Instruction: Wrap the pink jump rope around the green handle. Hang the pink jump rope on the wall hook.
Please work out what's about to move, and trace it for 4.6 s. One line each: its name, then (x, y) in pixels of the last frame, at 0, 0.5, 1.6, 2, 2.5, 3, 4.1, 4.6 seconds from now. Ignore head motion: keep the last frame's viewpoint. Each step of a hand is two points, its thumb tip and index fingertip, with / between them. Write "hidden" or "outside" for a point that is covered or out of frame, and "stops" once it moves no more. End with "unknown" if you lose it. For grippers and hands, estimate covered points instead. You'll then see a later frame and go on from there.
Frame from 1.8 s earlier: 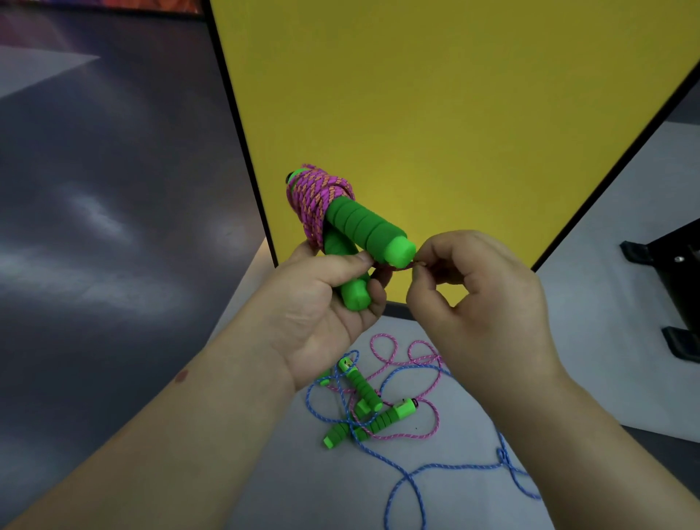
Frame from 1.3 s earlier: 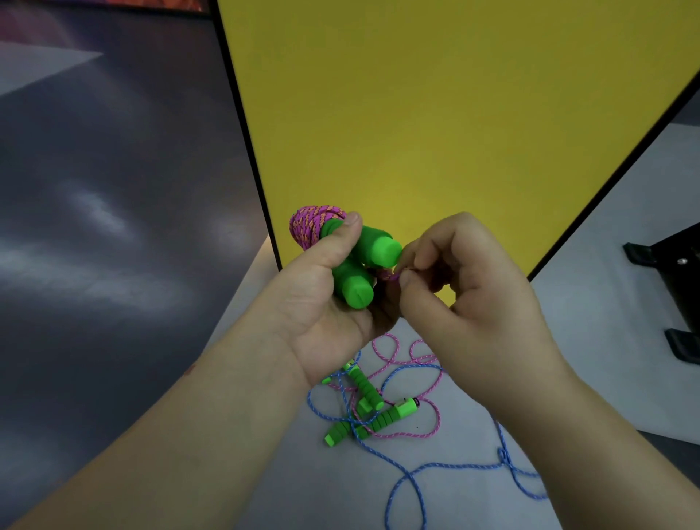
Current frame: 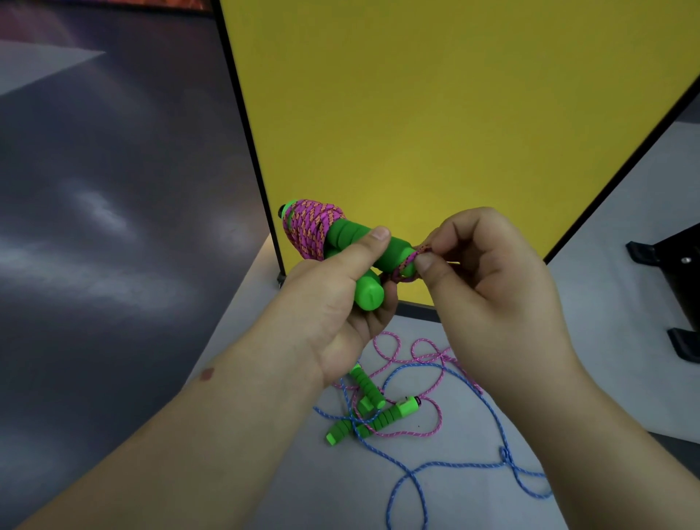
pink jump rope with green handles: (341, 238) (364, 251) (378, 341) (384, 336) (427, 167) hidden hidden hidden
left hand: (391, 235)/(389, 249) (392, 255)/(387, 265) (426, 319)/(402, 230) (397, 256)/(409, 237) (424, 56)/(446, 27) unknown
right hand: (424, 257)/(431, 257) (413, 271)/(407, 260) (432, 236)/(420, 239) (414, 250)/(410, 246) (450, 58)/(448, 29) unknown

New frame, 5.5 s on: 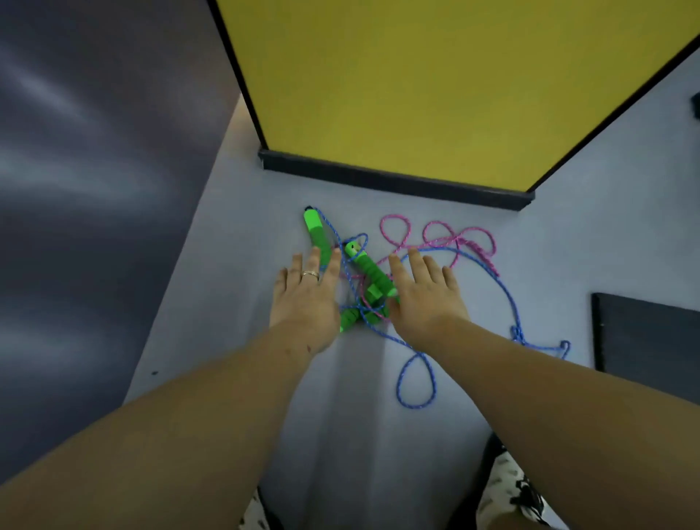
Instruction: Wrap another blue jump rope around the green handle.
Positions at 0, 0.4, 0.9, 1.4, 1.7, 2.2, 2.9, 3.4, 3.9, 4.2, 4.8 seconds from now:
blue jump rope with green handles: (369, 269) (366, 262) (404, 193) (413, 54) (479, 45) (485, 73) (444, 39) outside (379, 12) (456, 71) (474, 46)
left hand: (335, 302)/(331, 247) (347, 296)/(357, 251) (396, 220)/(391, 212) outside/(320, 26) (485, 111)/(486, 1) (560, 108)/(553, 64) (537, 47)/(490, 39) outside outside (541, 103)/(550, 33) (629, 56)/outside
right hand: (389, 297)/(395, 255) (372, 295)/(367, 275) (408, 196)/(410, 161) (529, 108)/(506, 137) (614, 61)/(611, 117) outside outside (499, 93)/(459, 150) (511, 56)/(467, 103) outside outside

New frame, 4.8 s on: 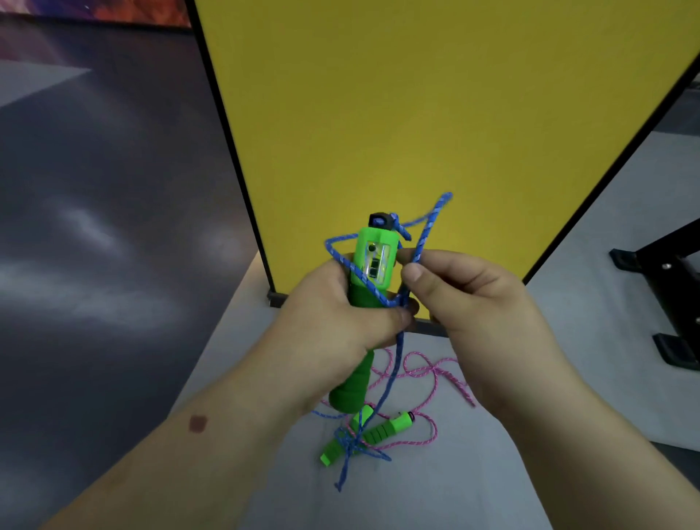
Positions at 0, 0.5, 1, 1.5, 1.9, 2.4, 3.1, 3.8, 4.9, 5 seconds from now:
blue jump rope with green handles: (369, 297) (361, 296) (342, 281) (318, 265) (362, 295) (330, 273) (282, 234) (314, 262) (344, 277) (338, 277)
left hand: (418, 313)/(408, 280) (405, 316)/(403, 286) (382, 297)/(385, 279) (356, 253)/(347, 236) (410, 307)/(405, 281) (371, 282)/(361, 258) (322, 223)/(303, 201) (361, 255)/(342, 240) (389, 273)/(369, 271) (386, 276)/(367, 274)
right hand: (407, 273)/(395, 265) (404, 273)/(391, 267) (400, 276)/(384, 275) (373, 304)/(362, 315) (403, 270)/(387, 273) (384, 293)/(369, 300) (384, 328)/(393, 349) (376, 298)/(377, 305) (399, 294)/(363, 288) (372, 307)/(369, 281)

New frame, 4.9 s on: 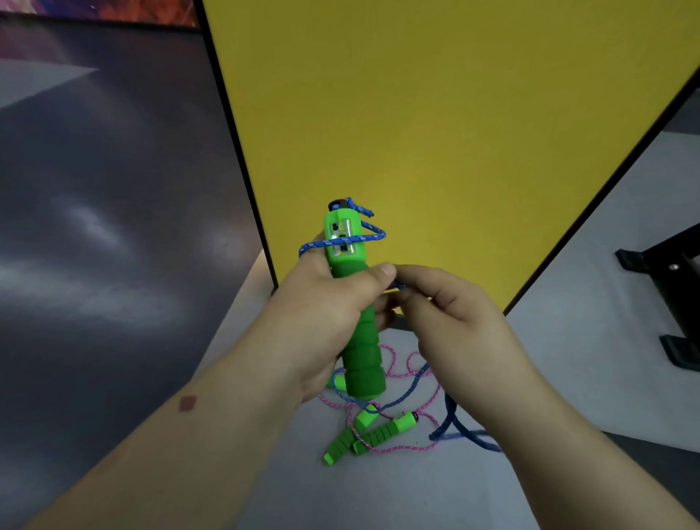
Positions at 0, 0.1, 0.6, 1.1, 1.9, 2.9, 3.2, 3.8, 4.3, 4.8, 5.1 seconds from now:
blue jump rope with green handles: (351, 275) (345, 275) (341, 272) (304, 259) (258, 243) (274, 257) (311, 264) (347, 260) (342, 265) (340, 273) (286, 260)
left hand: (397, 271)/(376, 269) (394, 274)/(374, 272) (386, 266)/(364, 267) (337, 249)/(316, 221) (289, 237)/(281, 236) (313, 256)/(296, 240) (345, 263)/(334, 241) (371, 271)/(376, 246) (382, 263)/(375, 246) (384, 259)/(371, 241) (319, 235)/(303, 220)
right hand: (406, 292)/(371, 287) (380, 305)/(377, 279) (388, 289)/(376, 309) (433, 267)/(416, 278) (417, 286)/(414, 293) (464, 267)/(440, 239) (433, 262)/(420, 252) (409, 279)/(396, 280) (400, 286)/(393, 286) (387, 303)/(383, 312) (417, 291)/(404, 303)

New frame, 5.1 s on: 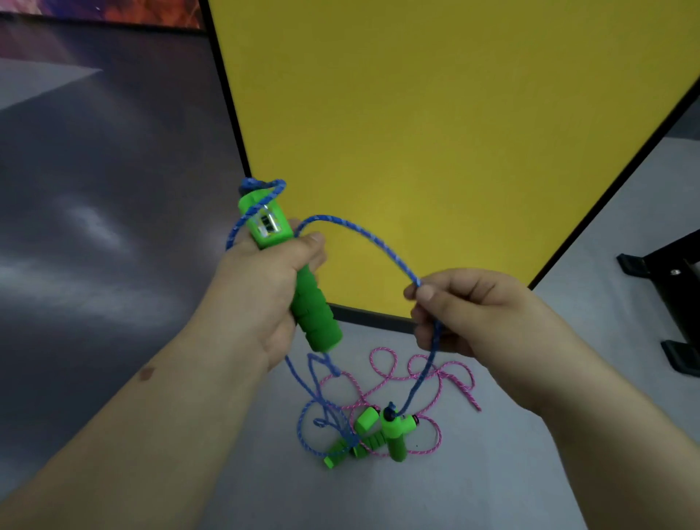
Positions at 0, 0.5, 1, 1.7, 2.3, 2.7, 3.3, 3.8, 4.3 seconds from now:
blue jump rope with green handles: (290, 262) (348, 277) (325, 277) (340, 278) (346, 292) (374, 327) (387, 368) (379, 354) (354, 351)
left hand: (323, 237)/(306, 222) (395, 272)/(385, 237) (363, 246)/(348, 228) (377, 256)/(363, 223) (370, 254)/(357, 216) (406, 305)/(404, 285) (378, 401)/(367, 380) (347, 374)/(345, 361) (384, 383)/(380, 362)
right hand: (420, 294)/(408, 307) (400, 279)/(381, 282) (386, 296)/(381, 310) (397, 282)/(385, 295) (395, 300)/(383, 289) (409, 273)/(407, 288) (376, 300)/(370, 305) (424, 309)/(391, 308) (405, 278)/(393, 302)

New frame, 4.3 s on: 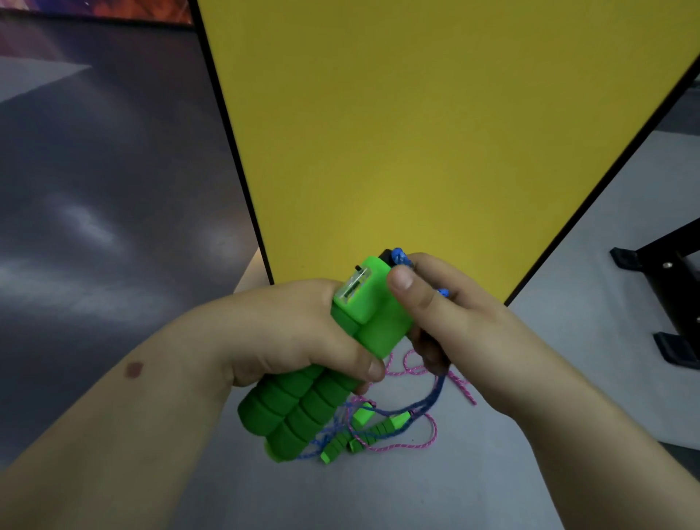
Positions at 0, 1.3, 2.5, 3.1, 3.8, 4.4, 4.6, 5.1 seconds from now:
blue jump rope with green handles: (345, 344) (360, 305) (353, 283) (358, 267) (367, 367) (351, 260) (339, 257) (405, 319)
left hand: (375, 375)/(371, 355) (362, 364)/(381, 349) (344, 329)/(336, 320) (378, 304)/(380, 287) (358, 410)/(371, 366) (379, 281)/(335, 254) (348, 286)/(316, 262) (362, 373)/(397, 314)
right hand: (394, 269)/(383, 294) (406, 279)/(410, 312) (385, 296)/(381, 315) (399, 280)/(394, 306) (395, 315)/(410, 292) (397, 290)/(399, 317) (406, 312)/(395, 322) (433, 309)/(431, 322)

